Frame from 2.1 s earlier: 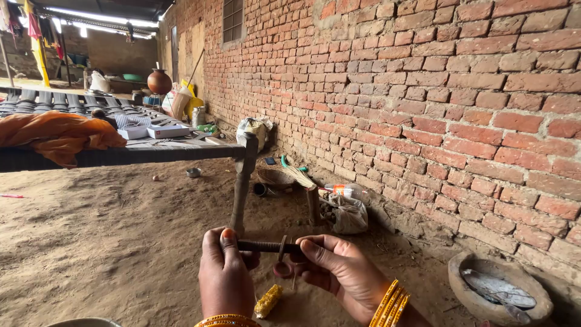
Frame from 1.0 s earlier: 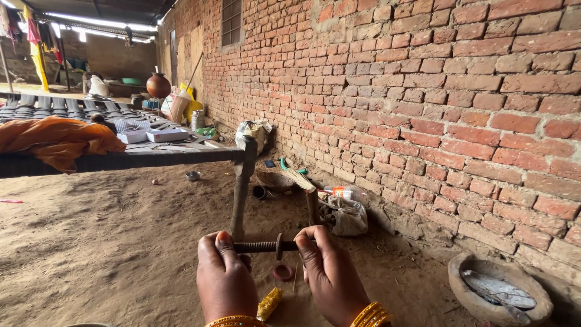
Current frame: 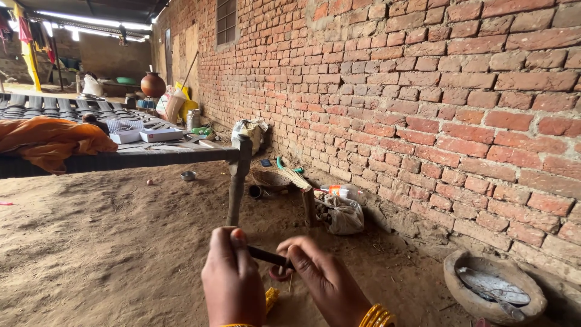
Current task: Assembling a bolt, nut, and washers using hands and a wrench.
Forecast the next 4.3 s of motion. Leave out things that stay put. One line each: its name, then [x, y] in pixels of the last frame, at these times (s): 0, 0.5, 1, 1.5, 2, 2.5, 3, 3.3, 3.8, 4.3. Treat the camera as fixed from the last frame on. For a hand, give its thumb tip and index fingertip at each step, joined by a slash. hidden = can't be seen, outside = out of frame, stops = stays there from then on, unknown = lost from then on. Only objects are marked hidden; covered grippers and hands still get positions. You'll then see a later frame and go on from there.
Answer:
rusty bolt with washer and nut: [268, 257] [273, 260] [279, 244] [275, 243] [272, 255] [276, 255] [269, 254] [278, 256] stops
left hand: [237, 229]/[242, 243] [236, 231]/[246, 244] [242, 237]/[256, 233] [228, 239]/[243, 238] [238, 234]/[244, 258] [230, 237]/[244, 257] [220, 240]/[233, 251] [249, 240]/[256, 272] [245, 236]/[250, 267] [250, 232]/[244, 266]
right hand: [293, 251]/[278, 259] [285, 269]/[281, 259] [318, 242]/[308, 242] [302, 245]/[301, 241] [309, 237]/[310, 256] [305, 243]/[308, 255] [295, 254]/[298, 242] [305, 250]/[303, 239] [307, 243]/[310, 245] [315, 229]/[309, 248]

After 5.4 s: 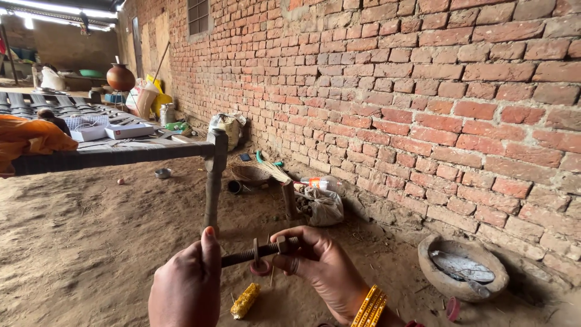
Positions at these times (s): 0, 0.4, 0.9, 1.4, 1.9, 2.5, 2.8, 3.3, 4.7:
rusty bolt with washer and nut: [251, 254] [251, 256] [252, 258] [253, 256] [256, 268] [252, 250] [251, 251] [252, 268] [252, 247]
left hand: [212, 231]/[218, 256] [212, 232]/[215, 265] [214, 234]/[216, 268] [211, 233]/[220, 258] [233, 257]/[231, 293] [215, 237]/[230, 282] [207, 238]/[229, 278] [214, 241]/[214, 273] [235, 245]/[236, 230]
right hand: [277, 261]/[275, 245] [281, 245]/[275, 241] [279, 243]/[283, 248] [279, 248]/[275, 232] [284, 265]/[266, 236] [279, 234]/[269, 223] [275, 230]/[268, 222] [274, 243]/[282, 261] [290, 232]/[287, 252]

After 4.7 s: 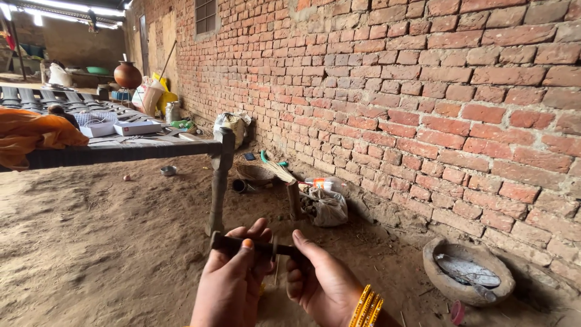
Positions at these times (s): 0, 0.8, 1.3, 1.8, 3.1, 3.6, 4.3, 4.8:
rusty bolt with washer and nut: [261, 247] [255, 245] [246, 242] [245, 259] [245, 262] [242, 259] [239, 260] [234, 242]
left hand: [245, 244]/[245, 230] [232, 227]/[239, 225] [220, 232]/[227, 228] [195, 243]/[218, 243] [185, 237]/[189, 236] [173, 244]/[179, 235] [185, 199]/[200, 195] [159, 196]/[172, 189]
right hand: [298, 233]/[295, 253] [283, 240]/[273, 257] [286, 239]/[274, 237] [265, 267]/[279, 246] [265, 276]/[281, 249] [263, 262]/[277, 254] [255, 282]/[258, 291] [258, 257]/[264, 243]

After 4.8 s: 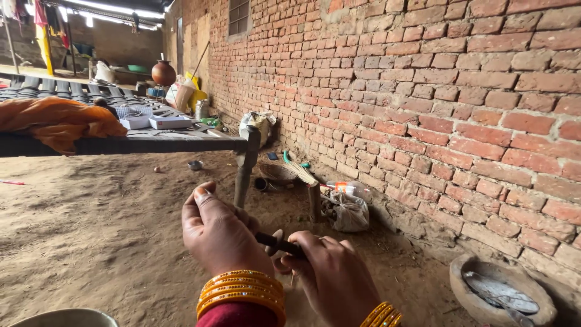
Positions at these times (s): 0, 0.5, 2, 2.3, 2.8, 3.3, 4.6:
rusty bolt with washer and nut: [266, 240] [267, 232] [317, 225] [316, 227] [323, 226] [333, 236] [316, 242]
left hand: [199, 190]/[211, 184] [206, 202]/[238, 196] [306, 242]/[301, 246] [307, 242]/[298, 246] [314, 238]/[308, 245] [324, 246]/[331, 265] [308, 264]/[305, 267]
right hand: [288, 256]/[293, 243] [305, 240]/[294, 249] [343, 210]/[337, 201] [338, 207]/[336, 204] [348, 203]/[344, 202] [364, 211]/[343, 189] [343, 210]/[315, 208]

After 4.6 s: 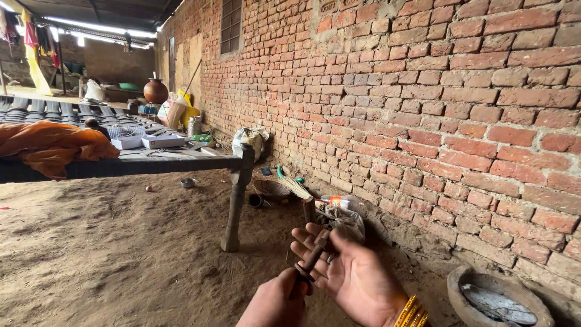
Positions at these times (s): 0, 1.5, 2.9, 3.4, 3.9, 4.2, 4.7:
rusty bolt with washer and nut: [310, 263] [306, 258] [317, 261] [322, 264] [320, 264] [315, 264] [279, 266]
left hand: [304, 285]/[301, 288] [299, 279]/[297, 274] [311, 277]/[316, 296] [318, 280]/[325, 297] [317, 281]/[319, 296] [310, 281]/[312, 294] [273, 281]/[267, 280]
right hand: [337, 230]/[309, 228] [327, 221]/[315, 234] [337, 230]/[311, 220] [343, 227]/[322, 241] [347, 217]/[305, 228] [358, 215]/[307, 228] [310, 246]/[301, 238]

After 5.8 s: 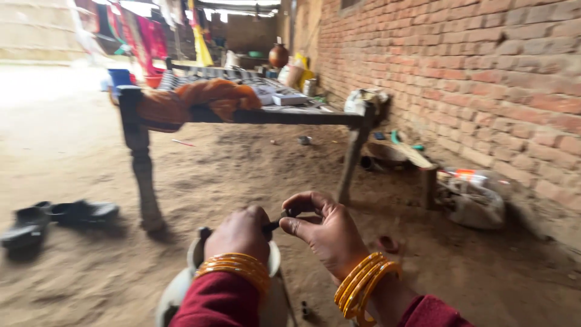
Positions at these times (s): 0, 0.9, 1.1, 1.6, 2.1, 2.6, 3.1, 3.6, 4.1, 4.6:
left hand: [264, 231]/[264, 228] [345, 192]/[349, 180] [352, 200]/[352, 191] [439, 238]/[421, 219] [402, 257]/[403, 251] [410, 244]/[407, 248] [374, 319]/[361, 322] outside outside outside
right hand: [283, 222]/[286, 210] [347, 195]/[307, 200] [388, 190]/[327, 209] [445, 223]/[389, 231] [413, 254]/[379, 259] [406, 275]/[392, 285] outside outside outside outside

